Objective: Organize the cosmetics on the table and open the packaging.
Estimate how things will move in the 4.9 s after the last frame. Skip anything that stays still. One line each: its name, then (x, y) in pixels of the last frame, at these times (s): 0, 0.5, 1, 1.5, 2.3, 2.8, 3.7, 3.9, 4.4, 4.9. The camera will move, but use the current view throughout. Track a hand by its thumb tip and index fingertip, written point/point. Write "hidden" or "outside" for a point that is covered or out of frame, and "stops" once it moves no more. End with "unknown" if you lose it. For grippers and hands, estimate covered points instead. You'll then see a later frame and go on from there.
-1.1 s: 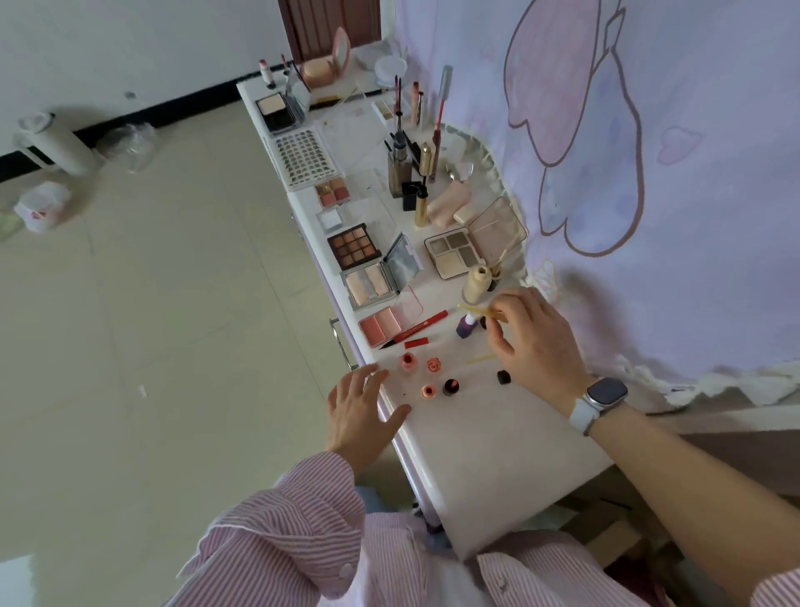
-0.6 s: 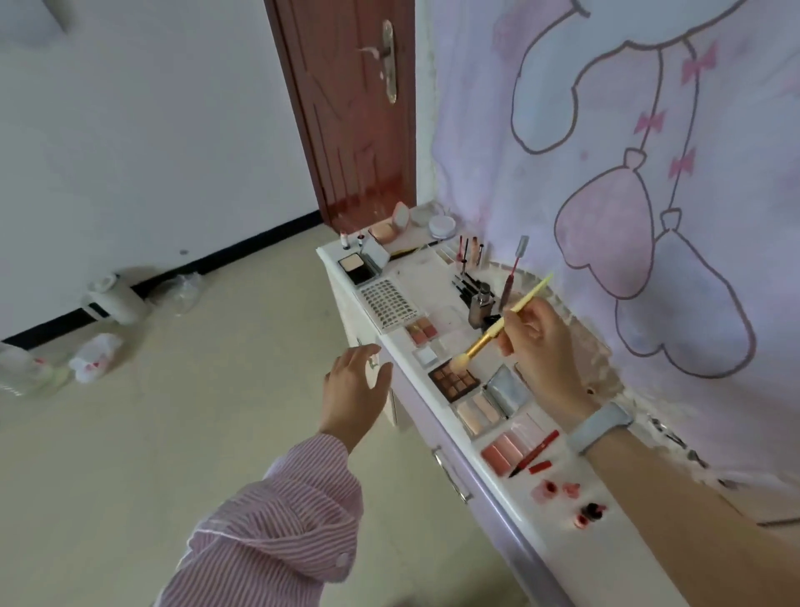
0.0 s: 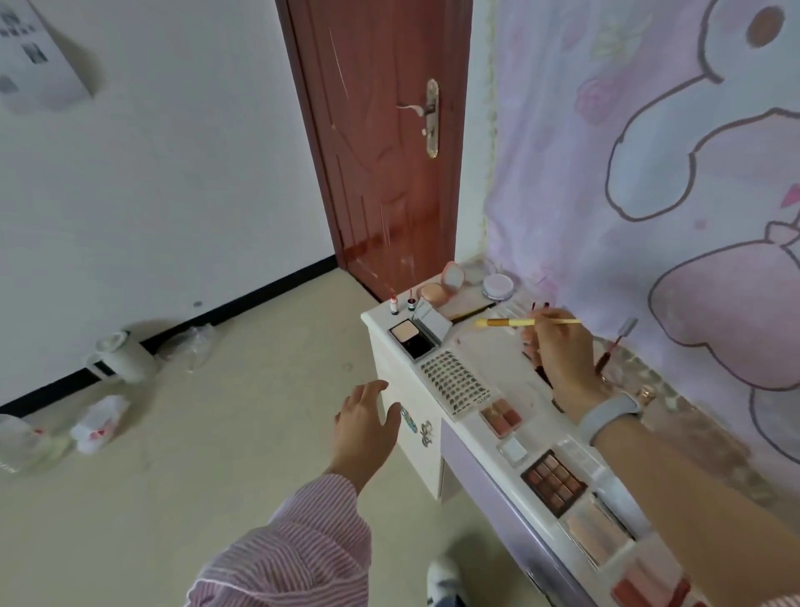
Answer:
yellow makeup brush with wide tip: (519, 322) (466, 292) (459, 307) stops
left hand: (394, 401)/(383, 380) (401, 332)/(387, 319) (400, 326)/(389, 323) (406, 333)/(405, 321) outside outside outside outside outside outside
right hand: (540, 326)/(526, 318) (489, 277)/(483, 283) (486, 294)/(483, 299) (469, 296)/(461, 299) outside outside outside outside outside outside

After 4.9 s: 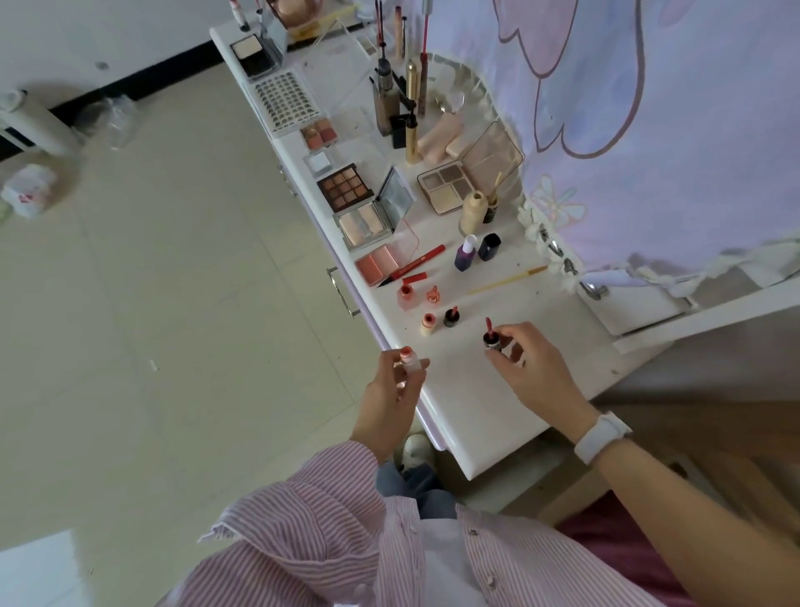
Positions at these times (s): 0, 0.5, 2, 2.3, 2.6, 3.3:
thin yellow makeup brush: (510, 278) (510, 278) (411, 110) outside outside (326, 35)
white lip gloss tube: (409, 359) (437, 341) (401, 323) hidden hidden hidden
black lip gloss applicator cap: (491, 338) (464, 340) (461, 340) (461, 340) hidden hidden
left hand: (420, 361)/(419, 356) (442, 353)/(434, 339) (279, 186)/(278, 167) (157, 91)/(160, 71) (131, 62)/(134, 46) (209, 26)/(212, 14)
right hand: (484, 347)/(485, 333) (464, 347)/(468, 336) (411, 67)/(400, 79) outside outside (341, 11)/(335, 19)

